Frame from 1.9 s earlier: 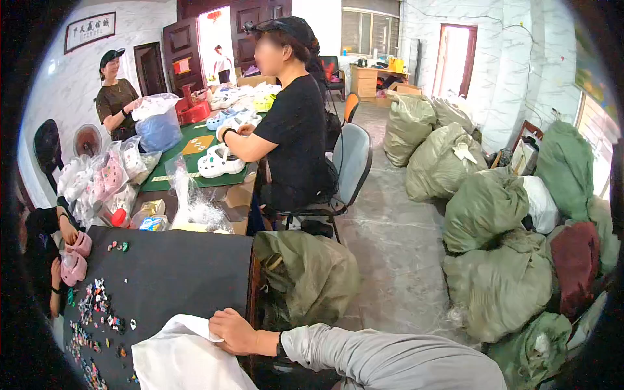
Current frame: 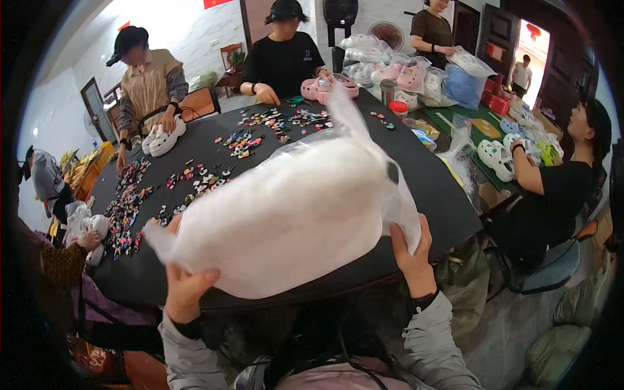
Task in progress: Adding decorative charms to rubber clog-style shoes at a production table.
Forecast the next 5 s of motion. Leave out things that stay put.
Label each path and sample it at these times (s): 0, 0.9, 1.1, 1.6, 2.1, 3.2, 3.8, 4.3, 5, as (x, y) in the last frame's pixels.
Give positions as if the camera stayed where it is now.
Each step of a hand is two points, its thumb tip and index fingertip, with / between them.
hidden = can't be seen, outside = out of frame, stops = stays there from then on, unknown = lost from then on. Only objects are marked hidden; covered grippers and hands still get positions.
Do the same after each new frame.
translucent plastic shoe bag: (288, 210) (357, 269) (356, 265) (333, 268) (328, 262) (174, 318) (207, 343) (261, 334) (260, 289)
white clog with teal shirt charm: hidden (286, 287) (286, 288) (282, 286) (285, 282) (303, 257) (298, 253) stops
white clog with beach ball charm: hidden (299, 234) (300, 233) (301, 231) (308, 221) (328, 196) (322, 204) stops
left hand: (214, 272)/(193, 213) (226, 301)/(232, 276) (242, 288)/(234, 265) (256, 288)/(238, 265) (230, 279)/(222, 266) (161, 365)/(141, 358) (160, 312)/(159, 348) (256, 302)/(246, 287) (240, 280)/(225, 259)
right hand: (397, 225)/(398, 221) (399, 255)/(397, 248) (380, 281)/(385, 276) (342, 288)/(337, 265) (342, 262)/(347, 254) (356, 242)/(359, 234) (275, 388)/(230, 324) (286, 354)/(286, 346) (323, 331)/(329, 312)

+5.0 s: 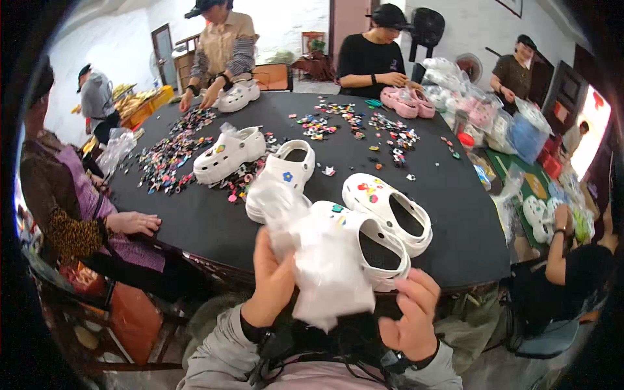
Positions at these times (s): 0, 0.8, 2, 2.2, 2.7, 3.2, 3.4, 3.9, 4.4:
translucent plastic shoe bag: (320, 265) (357, 339) (422, 228) (424, 229) (417, 219) (414, 223) (408, 217) (412, 209) (405, 207)
left hand: (304, 251)/(296, 226) (383, 318)/(399, 310) (323, 249)/(309, 226) (320, 250)/(307, 227) (320, 253)/(307, 229) (320, 258)/(307, 233) (323, 260)/(309, 234) stops
right hand: (366, 322)/(384, 303) (349, 352)/(361, 313) (411, 213)/(417, 183) (425, 233)/(433, 187) (426, 233)/(414, 214) (420, 210)/(401, 193) (410, 210)/(403, 199) (421, 222)/(427, 210) (395, 231)/(405, 222)

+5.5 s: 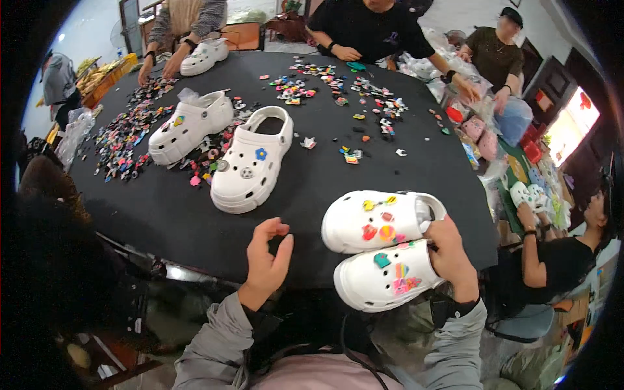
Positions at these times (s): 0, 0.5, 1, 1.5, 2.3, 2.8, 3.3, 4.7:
translucent plastic shoe bag: (423, 213) (417, 205) (420, 202) (421, 200) (419, 202) (415, 201) stops
white clog with teal shirt charm: (390, 277) (387, 265) (384, 256) (385, 256) (382, 258) stops
white clog with beach ball charm: (380, 220) (377, 210) (378, 203) stops
small green charm: hidden hidden hidden hidden (193, 176) (291, 241) (373, 265) (370, 260)
left hand: (288, 238)/(279, 221) (215, 197)/(215, 192) (209, 168)/(211, 158) (192, 187)/(192, 170) (191, 175)/(197, 162) (284, 241)/(288, 229) (359, 272)/(368, 263) (359, 264)/(364, 259)
right hand: (424, 249)/(422, 236) (420, 241)/(420, 226) (418, 237)/(419, 223) (418, 238)/(421, 222) (419, 239)/(420, 224) (413, 236)/(416, 221) (413, 238)/(414, 223) (408, 239)/(412, 224)

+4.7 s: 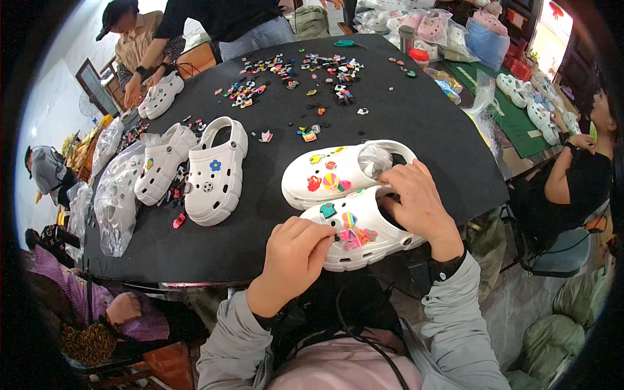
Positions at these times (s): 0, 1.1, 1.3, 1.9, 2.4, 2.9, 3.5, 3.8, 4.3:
translucent plastic shoe bag: (374, 160) (373, 159) (373, 158) (374, 163) (376, 162) (378, 161) (462, 132) (536, 129) hidden
white clog with teal shirt charm: (359, 230) (356, 230) (356, 230) (357, 229) (353, 227) (353, 229) (415, 176) (497, 135) (480, 130)
white clog with beach ball charm: (341, 173) (340, 172) (340, 171) (341, 174) (340, 171) (339, 173) (421, 121) (520, 106) (489, 120)
left hand: (328, 242)/(329, 235) (324, 246)/(327, 241) (327, 244)/(330, 234) (336, 241)/(346, 223) (333, 260)/(346, 228) (328, 266)/(339, 239) (212, 209)/(180, 187) (201, 206)/(180, 194) (199, 219)/(176, 204)
right hand: (385, 200)/(383, 182) (385, 198)/(383, 181) (385, 198)/(382, 181) (386, 202)/(381, 185) (385, 201)/(382, 185) (388, 203)/(384, 183) (457, 169)/(457, 152) (521, 143)/(528, 134) (502, 140)/(501, 136)

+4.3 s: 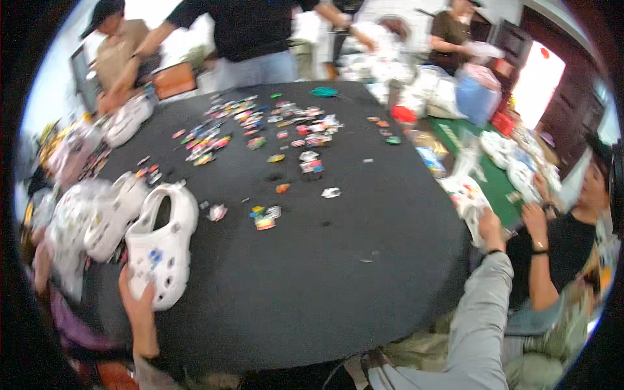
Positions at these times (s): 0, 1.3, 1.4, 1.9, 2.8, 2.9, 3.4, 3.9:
white clog with blue flower and soccer ball charms: (161, 248) (199, 323) (207, 316) (248, 364) (273, 358) (273, 359) (267, 351) (266, 352)
white clog with rainbow heart and pink bear charms: (114, 216) (136, 254) (142, 247) (248, 254) (274, 281) (274, 282) (276, 272) (287, 273)
red square charm: (129, 286) (129, 286) (129, 286) (129, 286) (132, 282) (130, 282) (184, 308) (222, 297)
left hand: (149, 286)/(127, 263) (111, 280)/(88, 252) (121, 280)/(97, 248) (183, 273)/(181, 236) (140, 281)/(135, 276) (138, 280)/(133, 275) (201, 294)/(199, 287) (239, 283)/(237, 267)
right hand: (483, 215)/(483, 209) (231, 280)/(203, 259) (228, 277)/(214, 259) (314, 345)/(302, 341) (311, 334)/(311, 312) (311, 333)/(314, 314) (302, 325)/(310, 309) (299, 325)/(312, 309)

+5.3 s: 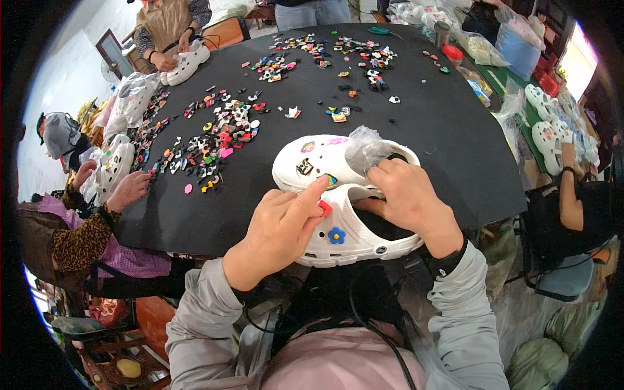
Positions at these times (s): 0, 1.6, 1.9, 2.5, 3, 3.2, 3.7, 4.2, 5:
white clog with blue flower and soccer ball charms: (346, 229) (337, 226) (336, 252) (340, 242) (342, 241) (340, 243) (342, 240) (340, 241) (337, 240)
white clog with rainbow heart and pink bear charms: (336, 164) (338, 161) (337, 180) (339, 173) (338, 176) (336, 176) (339, 175) (337, 175) (348, 172)
red square charm: (324, 208) (319, 245) stops
pink flower charm: (188, 188) (188, 188) (188, 188) (189, 195) (189, 200) hidden hidden hidden (182, 203)
small yellow star charm: (204, 189) (204, 189) (204, 189) (204, 189) (204, 189) (204, 189) (204, 189) (207, 185) (289, 177)
left hand: (316, 218)/(324, 178) (273, 211)/(266, 191) (237, 208)/(229, 193) (208, 199)/(194, 180) (197, 197)/(195, 190) (196, 199)/(193, 193) (194, 186)/(192, 180) (214, 187)/(209, 178) (307, 180)/(315, 167)
right hand: (365, 202)/(375, 182) (367, 210)/(379, 193) (390, 233)/(389, 214) (383, 223)/(385, 200) (383, 222)/(385, 202) (381, 223)/(382, 203) (384, 221)/(384, 200) (380, 222)/(382, 200) (371, 221)/(379, 204)

